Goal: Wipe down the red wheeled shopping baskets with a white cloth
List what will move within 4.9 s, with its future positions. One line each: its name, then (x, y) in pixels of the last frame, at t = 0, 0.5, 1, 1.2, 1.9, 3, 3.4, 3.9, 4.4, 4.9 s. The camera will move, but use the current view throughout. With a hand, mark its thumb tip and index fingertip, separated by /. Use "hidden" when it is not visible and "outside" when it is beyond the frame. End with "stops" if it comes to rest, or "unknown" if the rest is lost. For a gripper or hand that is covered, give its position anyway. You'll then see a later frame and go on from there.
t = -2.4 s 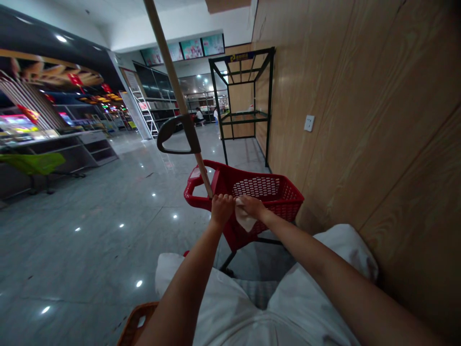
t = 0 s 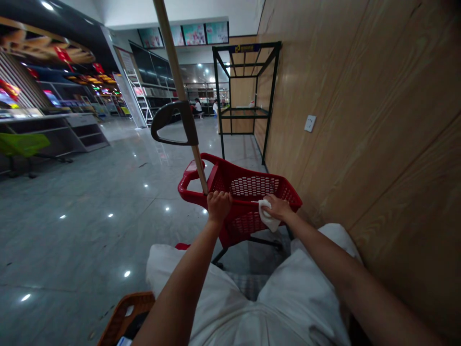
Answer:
red wheeled shopping basket: (241, 197) (243, 198) (247, 197) (247, 197) (251, 196) (237, 198) (243, 198) (241, 198) stops
white cloth: (268, 216) (243, 217) (253, 218) (243, 217) (244, 218) (260, 218) (234, 219) (272, 221) (255, 218) (253, 217)
right hand: (263, 207)/(263, 199) (237, 207)/(237, 203) (247, 203)/(245, 199) (237, 205)/(234, 199) (239, 202)/(238, 199) (254, 206)/(257, 207) (231, 204)/(229, 200) (267, 211)/(265, 207) (250, 208)/(250, 204) (250, 207)/(249, 202)

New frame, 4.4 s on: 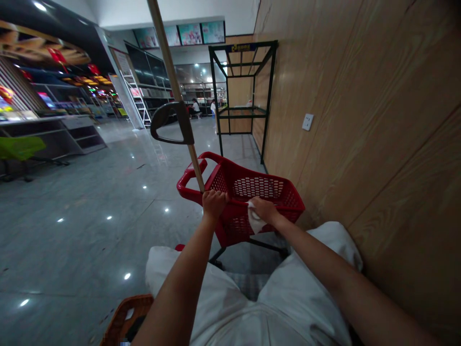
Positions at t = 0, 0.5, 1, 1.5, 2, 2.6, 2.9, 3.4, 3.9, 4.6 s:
red wheeled shopping basket: (241, 197) (239, 196) (234, 194) (232, 188) (234, 189) (234, 191) (235, 188) (242, 187) (248, 188) (248, 187)
white cloth: (255, 218) (253, 218) (283, 221) (254, 230) (268, 216) (270, 217) (264, 220) (267, 218) (270, 220) (268, 222)
left hand: (226, 194)/(225, 201) (222, 192)/(221, 200) (216, 187)/(215, 186) (257, 205)/(254, 208) (251, 209)/(248, 216) (248, 211)/(246, 218) (242, 207)/(242, 208) (246, 212)/(245, 212) (250, 211)/(248, 214) (253, 211)/(251, 214)
right hand: (250, 208)/(249, 204) (250, 207)/(249, 202) (279, 212)/(279, 209) (255, 215)/(254, 213) (271, 219)/(265, 213) (270, 219)/(265, 213) (261, 219)/(260, 214) (264, 216)/(262, 211) stops

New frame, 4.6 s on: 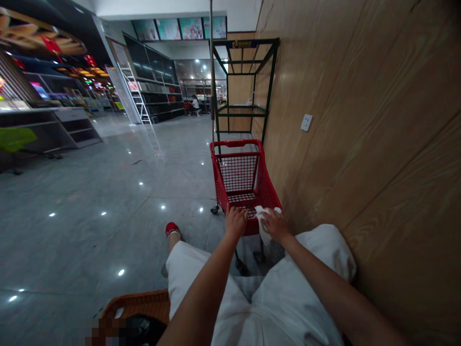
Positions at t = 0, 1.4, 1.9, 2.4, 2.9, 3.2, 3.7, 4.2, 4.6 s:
white cloth: (263, 222) (254, 223) (262, 228) (261, 226) (254, 229) (276, 218) (265, 222) (266, 217) (260, 222)
right hand: (261, 218)/(259, 214) (256, 221)/(253, 214) (254, 207)/(260, 206) (259, 212)/(258, 206) (258, 220)/(253, 213) (262, 220)/(259, 213) (262, 219)/(259, 216) (265, 220)/(261, 215) (260, 222)/(254, 215)

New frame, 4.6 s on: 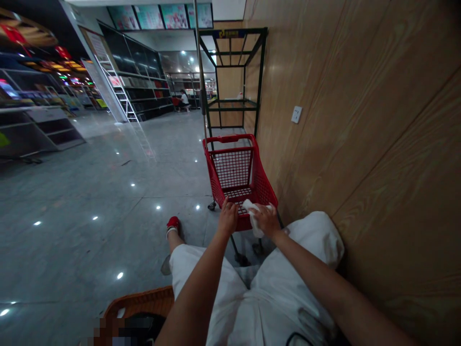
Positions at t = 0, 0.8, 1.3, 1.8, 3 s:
red wheeled shopping basket: (237, 181) (235, 180) (233, 181) (231, 182) (253, 179)
white cloth: (254, 215) (257, 207) (259, 208) (257, 209) (256, 205)
left hand: (238, 208)/(241, 208) (238, 208)/(242, 203) (232, 209)/(236, 202) (224, 213)/(230, 202) (247, 210)/(247, 205)
right hand: (255, 215)/(248, 209) (254, 214)/(250, 206) (256, 210)/(253, 205) (259, 212)/(254, 207) (259, 203)/(252, 196)

